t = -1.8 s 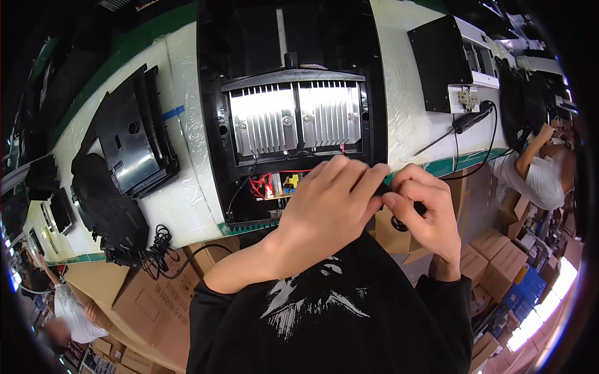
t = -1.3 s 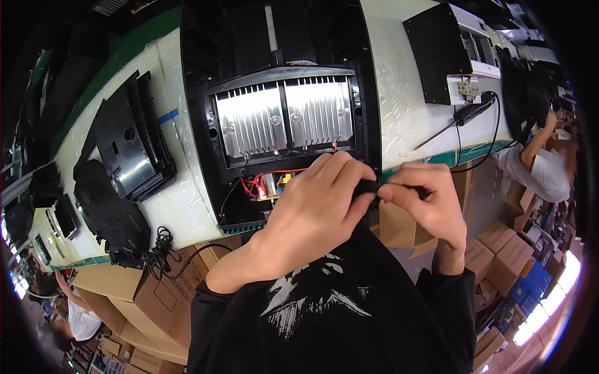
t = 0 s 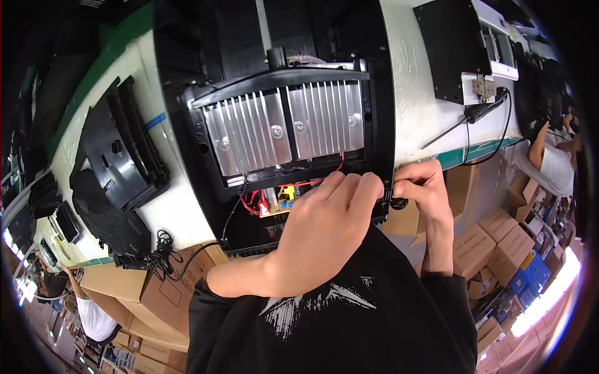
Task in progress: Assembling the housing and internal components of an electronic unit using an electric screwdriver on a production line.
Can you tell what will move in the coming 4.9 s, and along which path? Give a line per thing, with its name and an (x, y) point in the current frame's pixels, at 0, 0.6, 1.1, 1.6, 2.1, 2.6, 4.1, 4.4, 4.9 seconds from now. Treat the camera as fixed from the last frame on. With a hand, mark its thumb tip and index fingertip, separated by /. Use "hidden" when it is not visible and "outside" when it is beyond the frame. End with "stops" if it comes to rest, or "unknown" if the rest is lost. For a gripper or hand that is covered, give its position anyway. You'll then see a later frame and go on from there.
black housing with silver heat sinks: (279, 98) (277, 86) (311, 90) (292, 111) (301, 104) (298, 101) (300, 101) stops
black plastic divider panel: (120, 145) (120, 145) (116, 141) (120, 141) outside (304, 1) (247, 52) (261, 67) (289, 69)
left hand: (364, 197)/(368, 187) (218, 188)/(176, 140) (129, 132)/(79, 140) (169, 215)/(56, 155) (225, 135)/(175, 91) (219, 140)/(182, 93) (219, 144)/(184, 91) (220, 142)/(178, 90) (218, 143)/(192, 86)
right hand: (388, 190)/(389, 188) (384, 168)/(386, 136) (402, 173)/(405, 147) (355, 246)/(395, 177) unknown

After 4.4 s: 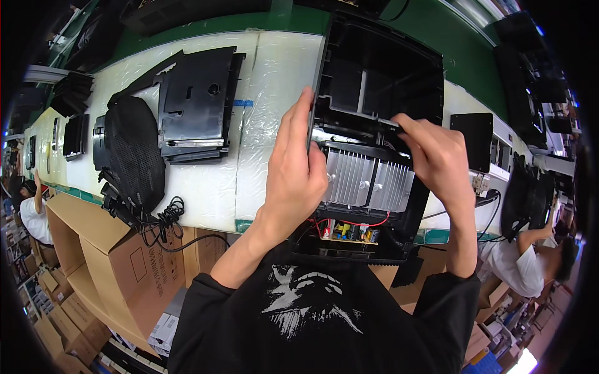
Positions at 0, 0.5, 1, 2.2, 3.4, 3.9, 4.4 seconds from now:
black plastic divider panel: (365, 114) (369, 124) (382, 120) stops
black electric screwdriver: (483, 200) (483, 200) (483, 200) (531, 252) hidden (463, 295) (455, 301)
left hand: (308, 146)/(312, 94) (308, 146)/(321, 98) (305, 145)/(317, 98) (305, 195)/(307, 143) (314, 187)/(329, 155) (313, 190)/(331, 160) (316, 196)/(328, 161)
right hand: (411, 134)/(403, 119) (393, 138)/(386, 126) (510, 168)/(509, 158) (544, 299)/(551, 259) unknown

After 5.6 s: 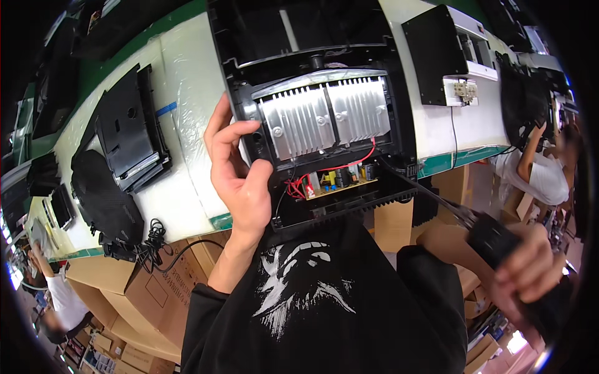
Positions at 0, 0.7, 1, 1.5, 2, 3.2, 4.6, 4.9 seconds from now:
black housing with silver heat sinks: (321, 89) (312, 85) (312, 83) (314, 83) (284, 95) (255, 110) stops
black electric screwdriver: (505, 254) (543, 162) (545, 108) (550, 107) (496, 311) hidden (383, 255) (367, 242)
left hand: (259, 166)/(253, 123) (252, 165)/(246, 128) (252, 166)/(245, 126) (257, 158)/(256, 126) (247, 166)/(241, 136) unknown
right hand: (519, 348)/(525, 291) (564, 225)/(555, 156) unknown

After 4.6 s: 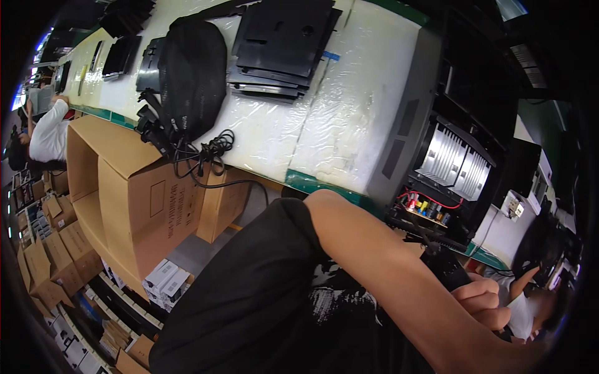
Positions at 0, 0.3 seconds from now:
black electric screwdriver: (454, 276) (446, 263)
right hand: (500, 336)/(463, 325) (475, 357)/(456, 327)

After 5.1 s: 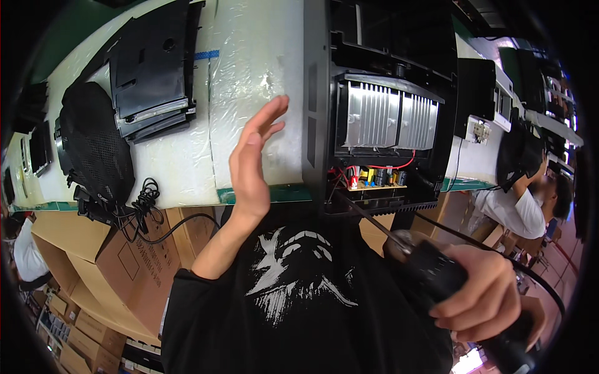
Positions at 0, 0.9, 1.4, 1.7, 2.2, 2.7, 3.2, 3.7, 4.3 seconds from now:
black housing with silver heat sinks: (388, 92) (379, 90) (371, 107) (379, 120) (426, 132) (395, 124) (393, 118) (377, 119) (373, 121)
black plastic divider panel: (395, 56) (395, 60) (383, 111) (382, 116) (430, 142) (430, 142) (411, 140) (406, 150) (401, 149)
black electric screwdriver: (449, 285) (493, 279) (529, 224) (552, 179) (551, 169) (532, 268) (528, 242) (514, 214) (506, 201)
black bundled power cord: hidden (418, 207) (252, 193) (252, 158) (258, 76) stops
left hand: (254, 130)/(278, 100) (286, 120)/(300, 37) (372, 18)/(411, 40) (435, 56)/(440, 80) (376, 175)/(420, 135) (317, 181)/(347, 134) (315, 186)/(345, 145) (305, 192)/(323, 173) (302, 192)/(316, 180)
right hand: (463, 339)/(475, 331) (502, 322)/(521, 299) (531, 271)/(540, 222) (571, 207)/(560, 166) (574, 184)/(565, 155) (535, 343)/(549, 306) (545, 320)/(547, 276) (527, 257)/(535, 248) (520, 236)/(516, 233)

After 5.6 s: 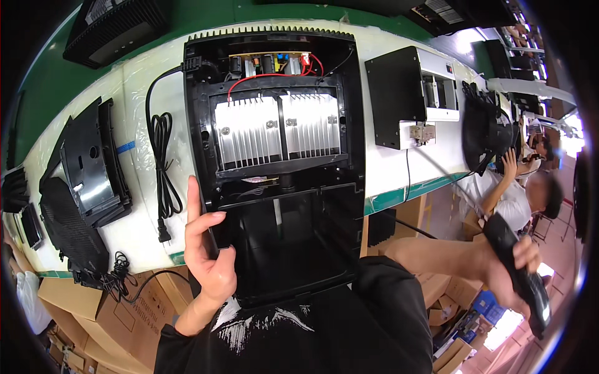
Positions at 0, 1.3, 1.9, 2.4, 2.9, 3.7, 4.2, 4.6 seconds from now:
black housing with silver heat sinks: (279, 168) (283, 169) (288, 177) (275, 183) (262, 177) (252, 177) (243, 180) (257, 180)
black plastic divider panel: (285, 196) (290, 194) (285, 197) (278, 200) (274, 204) hidden hidden hidden
black electric screwdriver: (510, 257) (517, 199) (513, 122) (542, 268) (396, 269) (214, 292) (191, 294) (195, 285)
left hand: (225, 248)/(217, 220) (229, 245)/(225, 211) (233, 243)/(203, 179) (232, 244)/(210, 185) (232, 243)/(211, 188) (236, 245)/(215, 190) (240, 242)/(209, 188) (238, 243)/(207, 186)
right hand: (518, 321)/(541, 271) (536, 242)/(526, 190) (549, 123)/(522, 107) unknown

